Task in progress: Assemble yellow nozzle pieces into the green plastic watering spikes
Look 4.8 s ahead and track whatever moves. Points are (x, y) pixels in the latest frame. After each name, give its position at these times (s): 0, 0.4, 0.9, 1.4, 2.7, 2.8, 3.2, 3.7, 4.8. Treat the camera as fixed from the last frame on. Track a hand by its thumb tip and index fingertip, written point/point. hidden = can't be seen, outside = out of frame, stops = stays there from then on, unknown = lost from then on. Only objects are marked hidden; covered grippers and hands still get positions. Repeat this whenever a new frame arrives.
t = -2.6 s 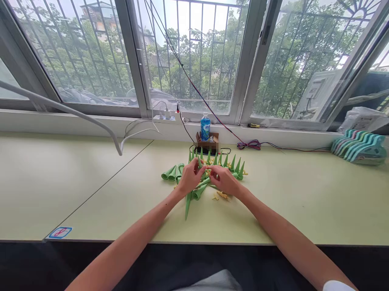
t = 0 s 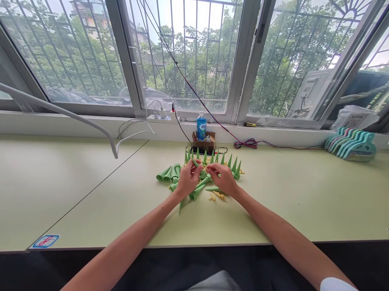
green plastic watering spike: (196, 164) (196, 164) (197, 166) (200, 168) (208, 173) (208, 173) (205, 170) (207, 165) (203, 165)
left hand: (203, 166)/(201, 165) (203, 167)/(201, 167) (204, 168)/(202, 169) (205, 170)/(203, 172) (208, 169)/(206, 169) (209, 173)/(205, 168) (208, 174)/(206, 168) (203, 164)/(203, 169) (209, 171)/(202, 178)
right hand: (208, 170)/(205, 171) (207, 171)/(205, 172) (207, 170)/(207, 174) (207, 170)/(209, 175) (212, 165)/(211, 170) (211, 165)/(211, 171) (210, 166)/(212, 173) (214, 163)/(214, 168) (211, 166)/(212, 172)

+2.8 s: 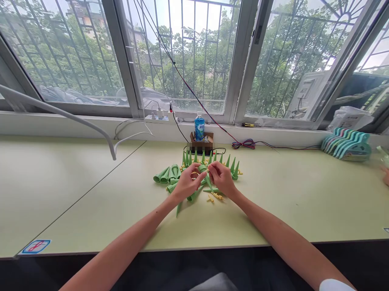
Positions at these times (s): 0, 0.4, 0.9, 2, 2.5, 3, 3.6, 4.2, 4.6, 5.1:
green plastic watering spike: (206, 174) (203, 171) (205, 166) (201, 166) (202, 168) (207, 166) (205, 169) stops
left hand: (207, 174)/(203, 169) (207, 175)/(204, 169) (201, 165)/(201, 170) (207, 172)/(201, 179) (207, 173)/(201, 177) (202, 167)/(202, 177) (203, 167)/(205, 180) (207, 176)/(203, 172) (205, 174)/(203, 168) (204, 173)/(202, 170)

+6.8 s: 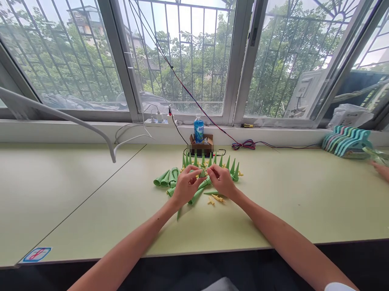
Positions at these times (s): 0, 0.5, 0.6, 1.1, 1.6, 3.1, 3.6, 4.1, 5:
left hand: (206, 177)/(205, 176) (203, 170)/(201, 176) (203, 169)/(204, 181) (207, 176)/(201, 182) (208, 178)/(204, 172) (204, 172)/(204, 180) (207, 176)/(201, 182) (200, 166)/(201, 183) (204, 172)/(201, 187)

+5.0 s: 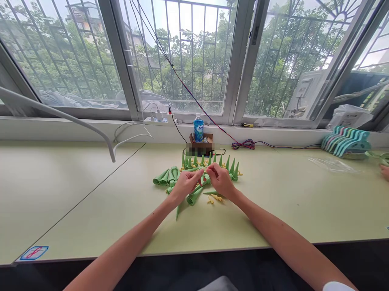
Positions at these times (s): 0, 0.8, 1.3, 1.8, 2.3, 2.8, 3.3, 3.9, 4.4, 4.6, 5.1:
left hand: (204, 171)/(201, 187) (206, 176)/(199, 180) (206, 176)/(203, 174) (200, 166)/(206, 184) (201, 167)/(208, 183) (205, 174)/(205, 175) (205, 175)/(200, 180) (205, 174)/(205, 173) (204, 169)/(207, 184) (204, 170)/(206, 183) (207, 177)/(201, 181)

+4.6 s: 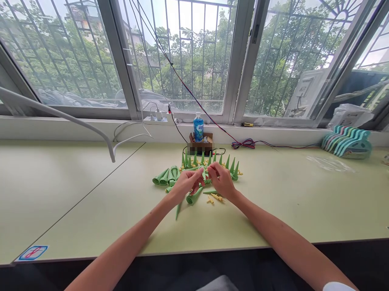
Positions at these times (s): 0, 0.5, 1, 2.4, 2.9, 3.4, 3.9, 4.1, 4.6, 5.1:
left hand: (204, 169)/(206, 183) (207, 177)/(201, 181) (202, 168)/(204, 182) (202, 167)/(205, 183) (208, 181)/(199, 184) (206, 178)/(199, 180) (200, 166)/(203, 183) (202, 168)/(207, 183) (206, 177)/(194, 184) (206, 176)/(203, 179)

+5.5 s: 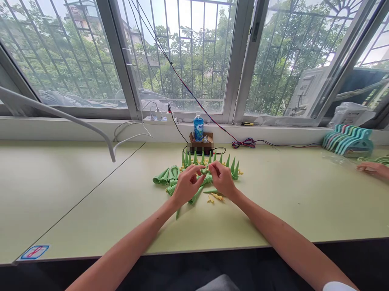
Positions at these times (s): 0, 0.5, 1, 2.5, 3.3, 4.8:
left hand: (206, 175)/(206, 170) (204, 171)/(204, 185) (209, 178)/(201, 182) (206, 176)/(199, 181) (203, 167)/(208, 181) (204, 171)/(208, 182)

